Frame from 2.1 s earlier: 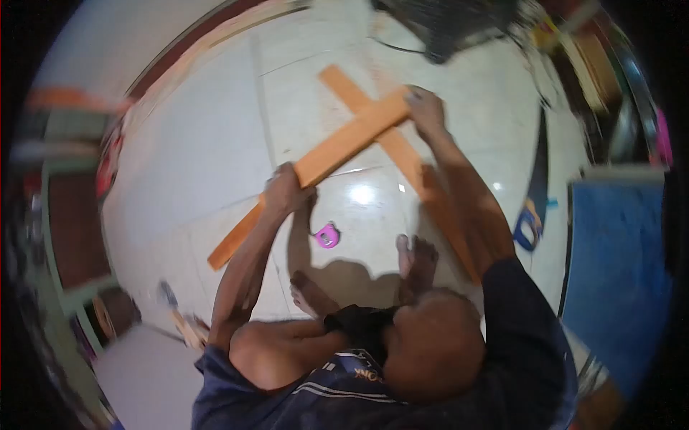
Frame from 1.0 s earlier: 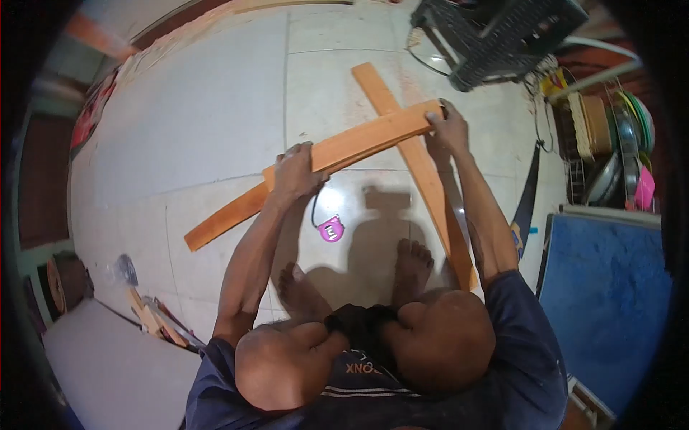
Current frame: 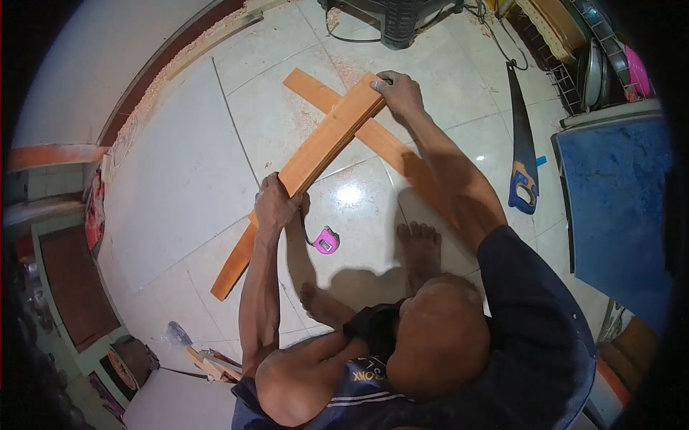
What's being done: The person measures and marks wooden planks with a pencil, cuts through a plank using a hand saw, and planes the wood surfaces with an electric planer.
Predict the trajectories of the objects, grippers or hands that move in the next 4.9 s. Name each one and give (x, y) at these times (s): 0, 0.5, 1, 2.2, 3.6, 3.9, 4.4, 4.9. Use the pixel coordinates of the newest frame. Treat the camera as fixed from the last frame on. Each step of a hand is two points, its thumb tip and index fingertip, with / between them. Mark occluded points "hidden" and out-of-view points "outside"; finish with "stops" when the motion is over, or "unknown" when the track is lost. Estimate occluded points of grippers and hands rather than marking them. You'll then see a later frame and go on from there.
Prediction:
short wooden plank: (317, 150) (318, 147) (319, 147) (315, 150) (324, 148) (305, 162) (307, 168) (313, 156)
thin blue marking pen: hidden hidden (481, 180) hidden hidden (390, 87) (202, 238) (232, 232)
left hand: (297, 197)/(277, 177) (298, 195)/(277, 174) (299, 197)/(281, 179) (304, 193)/(279, 179) (304, 186)/(281, 172) (292, 192)/(277, 181) (294, 172)/(284, 165) (300, 169)/(288, 159)
right hand: (372, 84)/(380, 76) (377, 84)/(384, 81) (378, 81)/(381, 79) (477, 172)/(482, 159) (385, 94)/(385, 96) (380, 84)/(392, 86) (208, 250)/(224, 233) (241, 237)/(252, 226)

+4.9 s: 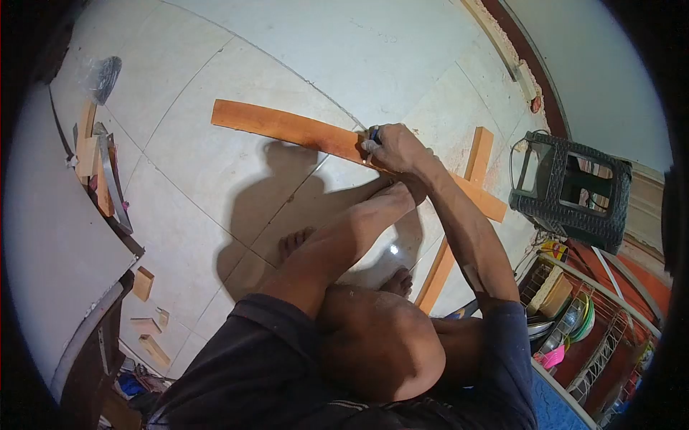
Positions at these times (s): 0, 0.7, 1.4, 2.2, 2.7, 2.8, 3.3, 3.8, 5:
short wooden plank: (448, 185) (470, 190) (474, 196) (491, 212) (479, 206) (486, 209) (465, 195) (455, 181) (449, 180)
thin blue marking pen: (375, 134) (522, 194) (508, 212) (510, 213) (518, 215) (527, 216) (451, 140) (383, 124) (363, 142)
left hand: (430, 173)/(432, 157) (417, 178)/(428, 163) (385, 171)/(396, 143) (381, 174)/(382, 145) (381, 180)/(388, 141) (387, 182)/(402, 140) (416, 184)/(419, 156) (413, 162)/(421, 152) (394, 158)/(404, 148)
right hand: (363, 143)/(375, 149) (513, 185)/(518, 188) (506, 201)/(495, 217) (506, 202)/(498, 212) (510, 202)/(501, 212) (520, 205)/(510, 213) (445, 144)/(440, 118) (374, 124)/(372, 105) (367, 143)/(373, 144)

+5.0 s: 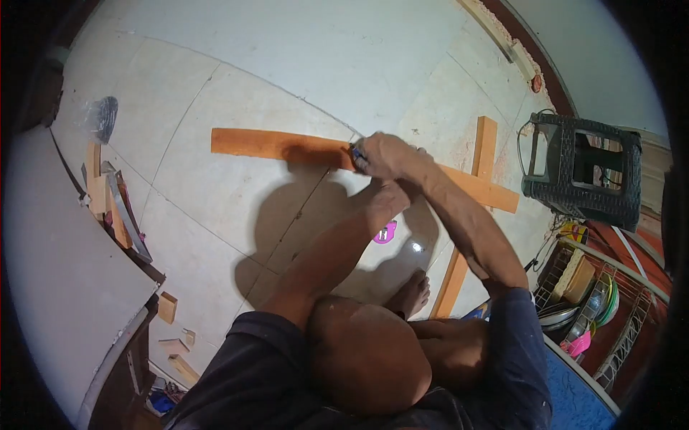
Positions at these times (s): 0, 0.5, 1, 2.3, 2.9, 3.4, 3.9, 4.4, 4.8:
short wooden plank: (452, 180) (481, 214) (471, 340) (468, 350) stops
long wooden plank: (344, 155) (344, 155) (427, 175) (516, 213) (513, 214) (513, 211) stops
hand saw with blue handle: (481, 312) (481, 312) (481, 312) (507, 303) (534, 307) (527, 270) (528, 257) (519, 268) (520, 258)
thin blue marking pen: (357, 154) (494, 212) hidden (469, 349) stops
left hand: (398, 161)/(406, 149) (454, 219)/(470, 188) (360, 180)/(359, 143) (481, 207)/(479, 172) (493, 182)/(473, 175) (493, 180)/(471, 173) (496, 184)/(475, 177) (491, 179)/(470, 173) (490, 179)/(468, 174)
right hand: (364, 152)/(371, 152) (491, 211)/(492, 206) (469, 345)/(464, 347) (463, 322)/(474, 320) (498, 343)/(508, 330) (489, 299)/(500, 286) (492, 293)/(498, 279) (483, 308)/(493, 293) (483, 296)/(491, 283)

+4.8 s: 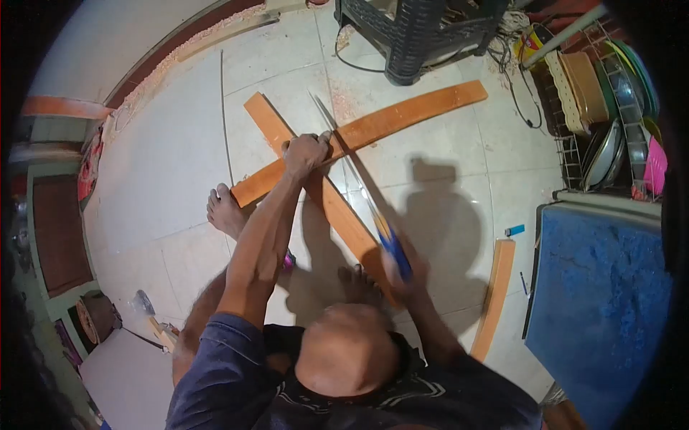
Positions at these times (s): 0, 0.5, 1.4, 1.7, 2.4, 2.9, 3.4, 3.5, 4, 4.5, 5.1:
long wooden plank: (360, 132) (360, 133) (356, 132) (355, 130) (349, 129) stops
hand saw with blue handle: (365, 193) (385, 236) (381, 224) (363, 187) (328, 128) (337, 145) (369, 205) (374, 217) (355, 166) (326, 126) (373, 204)
left hand: (326, 134)/(317, 148) (324, 133)/(316, 146) (318, 132)/(312, 146) (323, 129)/(317, 143) (326, 139)/(320, 141) (324, 146)/(324, 133) (322, 141)/(323, 133) stops
right hand: (387, 260)/(396, 234) (398, 277)/(401, 256) (392, 261)/(397, 240) (385, 255)/(390, 236) (362, 201)/(366, 179) (366, 218)/(370, 196) (391, 265)/(396, 243) (393, 270)/(398, 249) (376, 224)/(381, 204) (353, 184)/(355, 165) (395, 251)/(398, 232)

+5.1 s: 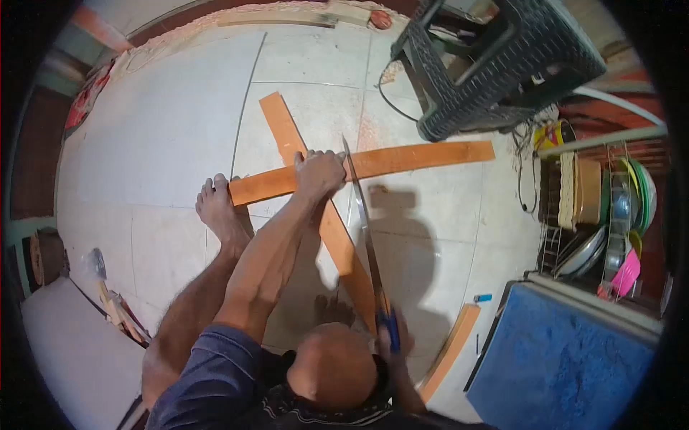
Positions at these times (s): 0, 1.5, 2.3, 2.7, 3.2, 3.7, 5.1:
hand saw with blue handle: (370, 247) (350, 156) (353, 163) (353, 166) (351, 162) (361, 219) (365, 231)
right hand: (383, 298)/(388, 281) (364, 234)/(371, 214) (369, 238)/(375, 222) (367, 239)/(375, 222) (360, 242)/(367, 225) (365, 264)/(372, 245) (373, 280)/(380, 264)

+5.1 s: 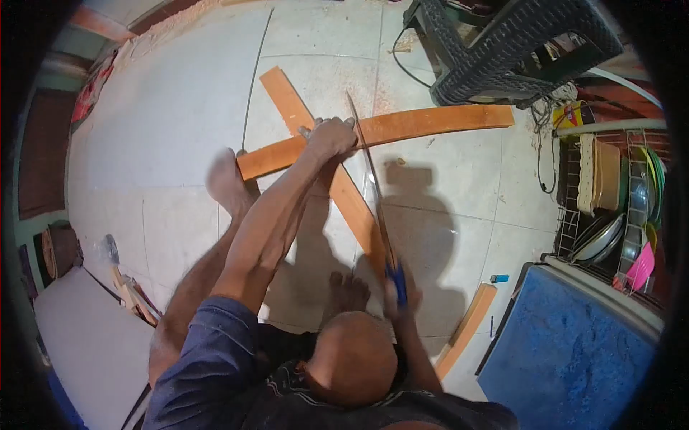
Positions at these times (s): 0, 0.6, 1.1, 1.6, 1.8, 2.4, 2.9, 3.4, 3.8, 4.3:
hand saw with blue handle: (380, 206) (363, 134) (373, 183) (381, 233) (363, 137) (376, 207) (380, 232) (378, 208) (380, 224) (376, 184)
right hand: (388, 257)/(395, 241) (376, 223)/(384, 207) (383, 255)/(395, 235) (389, 300)/(400, 280) (380, 224)/(385, 212) (384, 271)/(394, 254) (389, 292)/(399, 273) (387, 272)/(396, 252) (389, 268)/(401, 249) (387, 255)/(393, 236)

